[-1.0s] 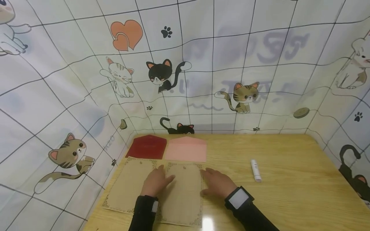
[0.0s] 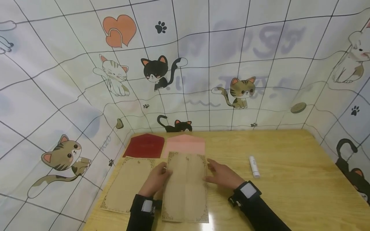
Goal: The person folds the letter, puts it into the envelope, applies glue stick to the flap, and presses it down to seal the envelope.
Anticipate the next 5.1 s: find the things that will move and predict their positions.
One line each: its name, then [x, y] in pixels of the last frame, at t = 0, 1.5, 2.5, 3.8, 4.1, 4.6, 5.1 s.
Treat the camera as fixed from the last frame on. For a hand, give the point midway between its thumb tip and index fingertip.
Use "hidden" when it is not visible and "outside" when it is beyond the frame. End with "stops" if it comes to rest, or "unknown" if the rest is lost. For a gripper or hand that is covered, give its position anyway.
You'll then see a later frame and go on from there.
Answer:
beige letter sheet with ornate border: [186, 187] [212, 154] [213, 152] [216, 164] [216, 163] [213, 168] [212, 167]
left hand: [173, 171] [205, 149] [198, 149] [197, 149] [198, 149] [207, 153] [210, 155]
right hand: [207, 170] [225, 150] [235, 150] [236, 147] [236, 147] [222, 151] [217, 157]

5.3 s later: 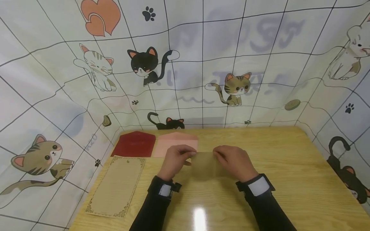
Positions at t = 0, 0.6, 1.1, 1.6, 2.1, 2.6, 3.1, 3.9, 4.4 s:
beige letter sheet with ornate border: [205, 166] [208, 162] [206, 161] [207, 166] [210, 172] [213, 176] [207, 167] [209, 159] [208, 162]
left hand: [198, 153] [190, 149] [189, 147] [198, 151] [209, 158] [210, 159] [199, 153] [197, 150] [209, 162]
right hand: [216, 154] [228, 149] [227, 147] [218, 154] [212, 159] [210, 160] [217, 155] [218, 154] [212, 162]

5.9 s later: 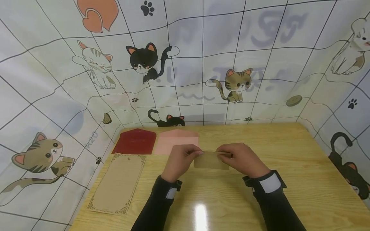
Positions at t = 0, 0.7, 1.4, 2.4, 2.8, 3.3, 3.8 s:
pink envelope: [176, 140] [176, 140] [182, 143] [184, 147] [187, 147] [197, 152] [203, 155]
left hand: [205, 152] [169, 141] [170, 143] [165, 145] [169, 145] [179, 139] [187, 139]

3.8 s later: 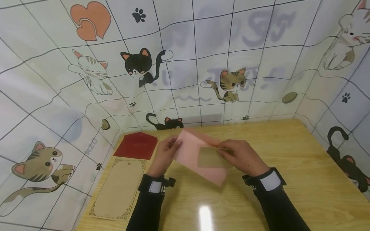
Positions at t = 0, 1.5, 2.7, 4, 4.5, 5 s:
beige letter sheet with ornate border: [212, 157] [214, 138] [233, 123] [217, 131] [214, 132] [213, 134]
pink envelope: [197, 156] [199, 138] [204, 140] stops
left hand: [185, 140] [200, 143] [197, 145] stops
right hand: [220, 152] [226, 141] [242, 127] [229, 134] [223, 136] [221, 138]

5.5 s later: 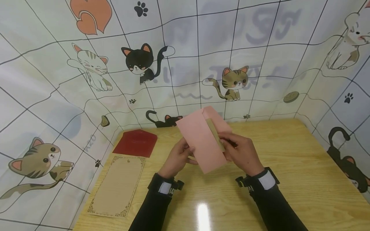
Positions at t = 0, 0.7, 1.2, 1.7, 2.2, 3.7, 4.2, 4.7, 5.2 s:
pink envelope: [204, 141] [206, 139] [208, 140] [209, 140] [204, 138] [209, 140] [210, 164] [208, 165] [205, 167]
left hand: [198, 143] [200, 144] [200, 144] [201, 145] [200, 145] [187, 148] [187, 172] [186, 174] [185, 175]
right hand: [222, 138] [219, 141] [219, 143] [218, 145] [220, 143] [236, 136] [233, 156] [231, 162] [232, 166]

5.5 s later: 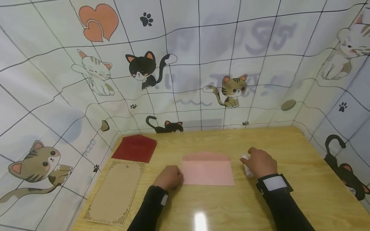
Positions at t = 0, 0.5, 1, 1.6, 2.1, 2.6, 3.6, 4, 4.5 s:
white glue stick: [247, 165] [246, 162] [233, 162] [209, 155] [211, 159] [211, 160] [209, 162] [207, 162] [205, 168]
left hand: [183, 180] [182, 180] [185, 163] [213, 160] [215, 162] [214, 162] [207, 160] [209, 163] [212, 171]
right hand: [247, 158] [249, 165] [231, 155] [210, 154] [213, 156] [212, 161] [213, 160] [211, 162] [211, 171]

